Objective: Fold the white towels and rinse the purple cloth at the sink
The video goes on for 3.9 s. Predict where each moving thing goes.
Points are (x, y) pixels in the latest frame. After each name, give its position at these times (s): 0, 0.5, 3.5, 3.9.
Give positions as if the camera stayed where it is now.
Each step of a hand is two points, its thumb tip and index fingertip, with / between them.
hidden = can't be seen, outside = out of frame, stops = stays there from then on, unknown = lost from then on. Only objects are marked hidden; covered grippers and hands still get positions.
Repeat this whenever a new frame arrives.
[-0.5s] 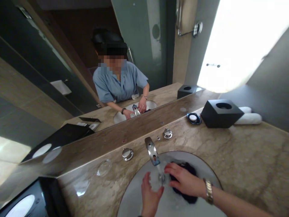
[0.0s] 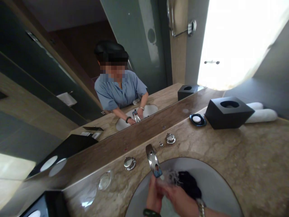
purple cloth: (189, 184) (189, 184) hidden outside
clear drinking glass: (168, 180) (168, 193) hidden (90, 208)

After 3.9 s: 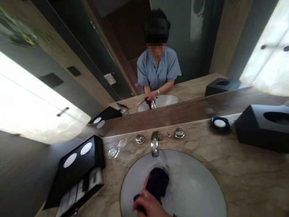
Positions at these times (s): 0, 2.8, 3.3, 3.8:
purple cloth: (156, 184) (148, 183) (156, 173) (172, 178)
left hand: (158, 181)/(161, 190) (154, 175)/(156, 176) (147, 181)/(149, 170) (142, 179)/(149, 177)
right hand: (143, 208)/(137, 204) (131, 198)/(136, 185) (171, 181)/(167, 173) unknown

